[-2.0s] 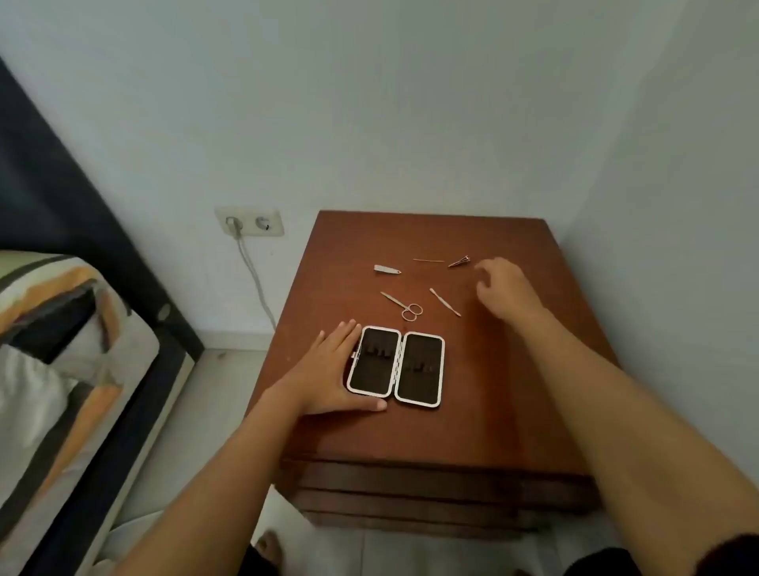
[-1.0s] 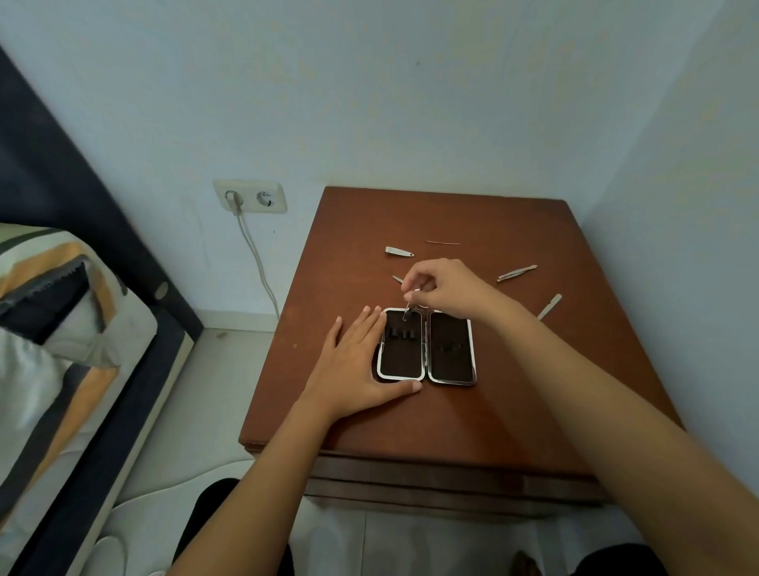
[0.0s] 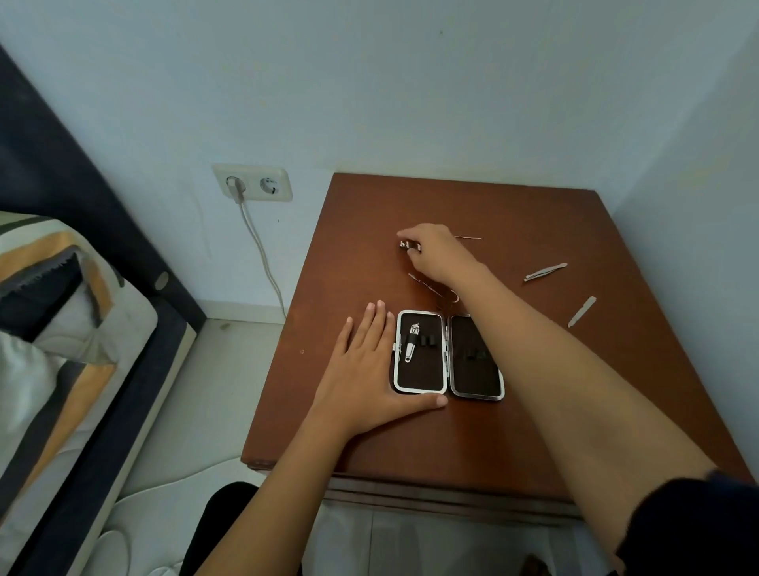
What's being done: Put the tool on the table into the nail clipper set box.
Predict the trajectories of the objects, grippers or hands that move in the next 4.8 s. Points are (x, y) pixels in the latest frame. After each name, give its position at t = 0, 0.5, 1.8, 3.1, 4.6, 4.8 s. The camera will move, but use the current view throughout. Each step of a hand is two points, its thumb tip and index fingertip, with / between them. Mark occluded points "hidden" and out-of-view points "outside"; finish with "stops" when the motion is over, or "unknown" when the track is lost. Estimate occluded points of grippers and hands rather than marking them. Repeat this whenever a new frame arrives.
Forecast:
checkered manicure set case: (448, 355) (428, 345) (426, 336) (407, 322) (423, 353) (419, 360)
wide silver nail clipper: (409, 245) (399, 272) (411, 335) stops
small nail scissors: (434, 289) (434, 289) (410, 282) (390, 339) (409, 366) (409, 366)
left hand: (445, 397)/(393, 299) (427, 382)/(381, 297) (420, 372)/(389, 294) (379, 348)/(370, 308) (390, 391)/(383, 331) (390, 402)/(374, 337)
right hand: (414, 245)/(399, 235) (412, 279)/(403, 266) (419, 286)/(426, 288) (400, 337)/(409, 340) (455, 342)/(447, 322) (514, 292)/(498, 266)

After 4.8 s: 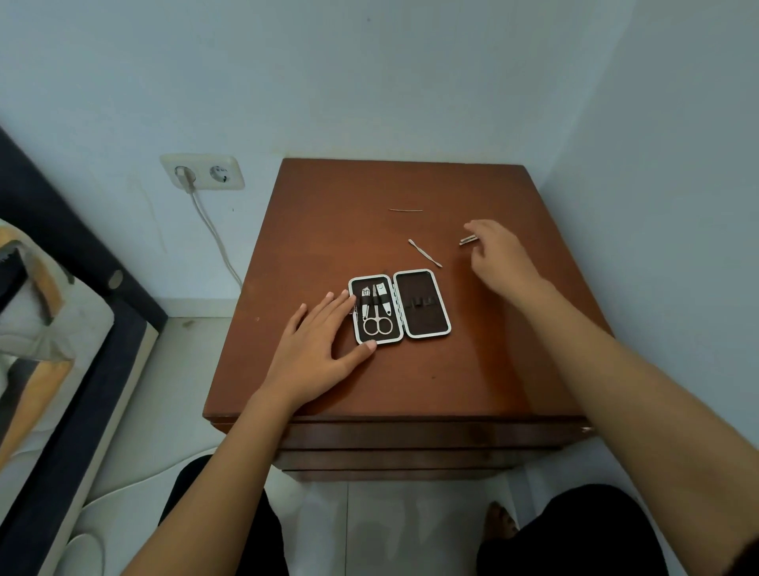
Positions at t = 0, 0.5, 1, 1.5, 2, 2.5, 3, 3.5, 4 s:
checkered manicure set case: (398, 308) (404, 307) (417, 296) (417, 296) (403, 293) (398, 294) (406, 294) (389, 296) (395, 291)
metal tweezers: (471, 240) (474, 234) (438, 254) (434, 274) (427, 279) (418, 286) stops
flat metal nail file: (509, 254) (509, 254) (509, 254) (509, 254) (509, 254) (509, 254) (509, 254) (471, 289) (476, 290)
left hand: (373, 341)/(357, 290) (409, 338)/(357, 271) (420, 325)/(377, 265) (420, 323)/(376, 265) (407, 319)/(364, 264) (400, 319)/(359, 265) (409, 323)/(367, 263) (392, 322)/(350, 267) (399, 318)/(357, 263)
right hand: (483, 248)/(469, 226) (483, 237)/(478, 235) (435, 256)/(432, 233) (424, 281)/(423, 256) (416, 299)/(413, 272) (413, 305)/(408, 280) (479, 278)/(474, 256) (470, 289)/(471, 291) (475, 292)/(474, 294)

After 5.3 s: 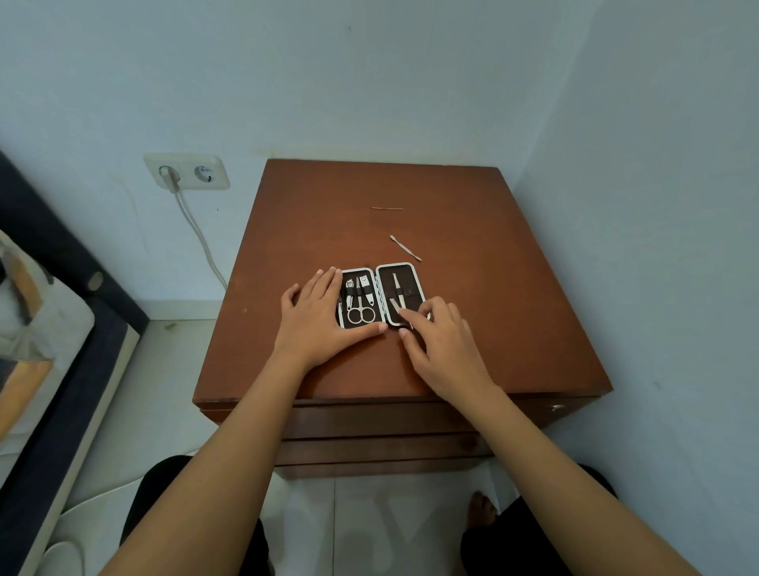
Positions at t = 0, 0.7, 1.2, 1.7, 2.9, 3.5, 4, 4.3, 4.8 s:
checkered manicure set case: (382, 297) (383, 302) (387, 297) (357, 289) (377, 307) (413, 349) (374, 303) (330, 293) (335, 299)
flat metal nail file: (398, 309) (380, 310) stops
double-ended cuticle pusher: (406, 248) (406, 250) (408, 246) (382, 284) (403, 302) stops
thin metal ear pick: (388, 208) (388, 208) (388, 208) (388, 208) (388, 208) (407, 234) (421, 252) (390, 288) (398, 298)
left hand: (382, 325)/(338, 266) (387, 334)/(340, 269) (391, 331)/(343, 264) (359, 314)/(318, 262) (380, 337)/(333, 276) (415, 390)/(365, 307) (375, 331)/(334, 273) (331, 314)/(294, 271) (337, 322)/(297, 276)
right hand: (404, 328)/(401, 308) (429, 265)/(424, 264) (428, 248)/(429, 258) (406, 296)/(400, 291) (409, 320)/(418, 286) (412, 251)/(416, 225) (433, 273)/(433, 250) (405, 300)/(404, 286) (412, 298)/(410, 305)

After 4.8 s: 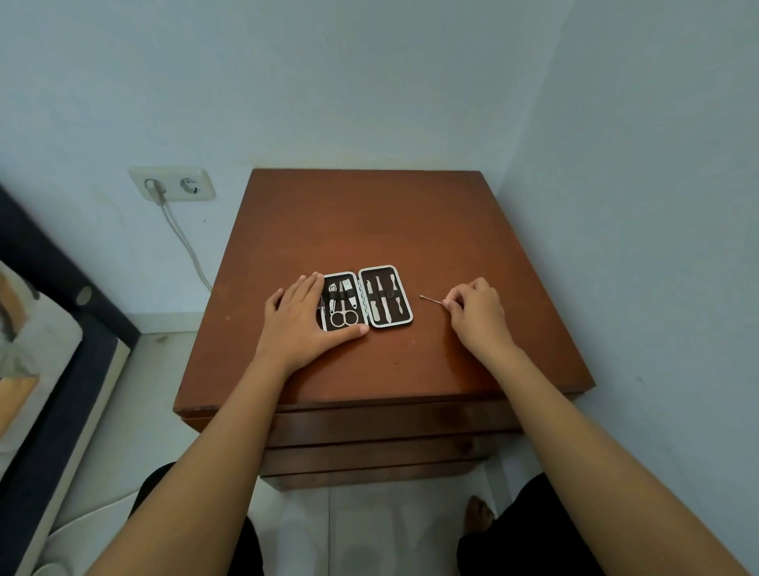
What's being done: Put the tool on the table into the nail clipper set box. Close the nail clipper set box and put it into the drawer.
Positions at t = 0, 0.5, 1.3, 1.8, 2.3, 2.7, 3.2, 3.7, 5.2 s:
checkered manicure set case: (363, 299) (423, 296) (403, 301) (397, 299) (397, 300) (403, 299) (399, 299) (413, 328) (394, 257)
thin metal ear pick: (434, 300) (472, 306) (439, 310) (435, 310) (432, 310) (434, 303) (427, 288) (442, 316) hidden
left hand: (365, 326)/(321, 271) (427, 331)/(375, 259) (405, 334)/(356, 265) (400, 332)/(348, 262) (399, 334)/(348, 265) (403, 333)/(353, 263) (400, 335)/(349, 266) (412, 367)/(365, 296) (369, 304)/(355, 276)
right hand: (447, 299)/(445, 306) (486, 311)/(476, 311) (440, 333)/(435, 301) (425, 325)/(428, 292) (444, 334)/(435, 312) (445, 326)/(438, 310) (437, 327)/(430, 291) (469, 326)/(471, 324) (477, 316)/(475, 290)

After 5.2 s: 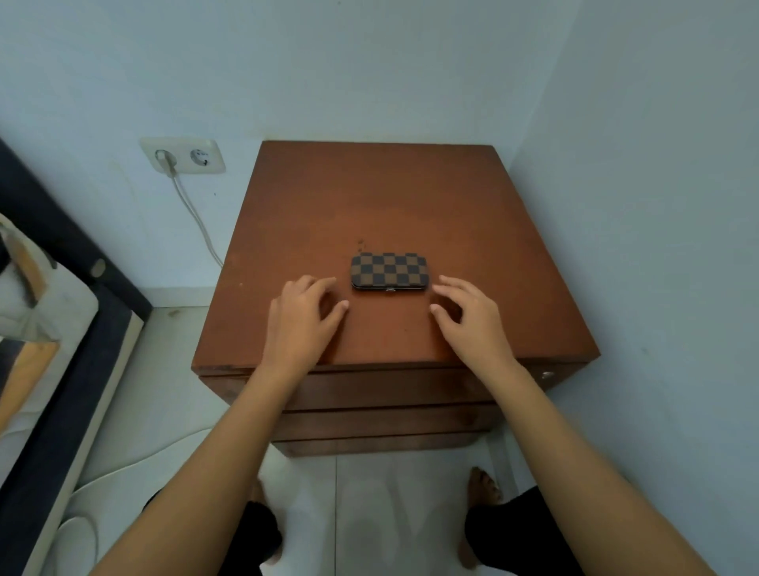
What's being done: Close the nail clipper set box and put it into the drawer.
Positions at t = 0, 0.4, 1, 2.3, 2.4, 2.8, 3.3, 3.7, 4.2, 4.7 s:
checkered manicure set case: (389, 272) (389, 272) (389, 272) (436, 452) (447, 442) (457, 409) (383, 389) (390, 437) (378, 448) hidden
wooden drawer: (385, 387) (364, 354) (379, 393) outside outside outside outside outside (392, 499) (402, 469)
left hand: (344, 297)/(333, 275) (209, 329)/(200, 321) (228, 375)/(214, 371) (366, 551)/(335, 476) (376, 548)/(342, 470) (369, 348)/(340, 294) (329, 275)/(304, 239) (329, 364)/(309, 329) (345, 460)/(329, 415) (371, 439)/(343, 373)
right hand: (435, 306)/(434, 285) (525, 323)/(536, 316) (536, 365)/(551, 358) (432, 535)/(434, 449) (436, 520)/(435, 435) (440, 464)/(434, 376) (373, 413)/(362, 361) (389, 450)/(394, 420) (416, 458)/(424, 416) (418, 441)/(432, 384)

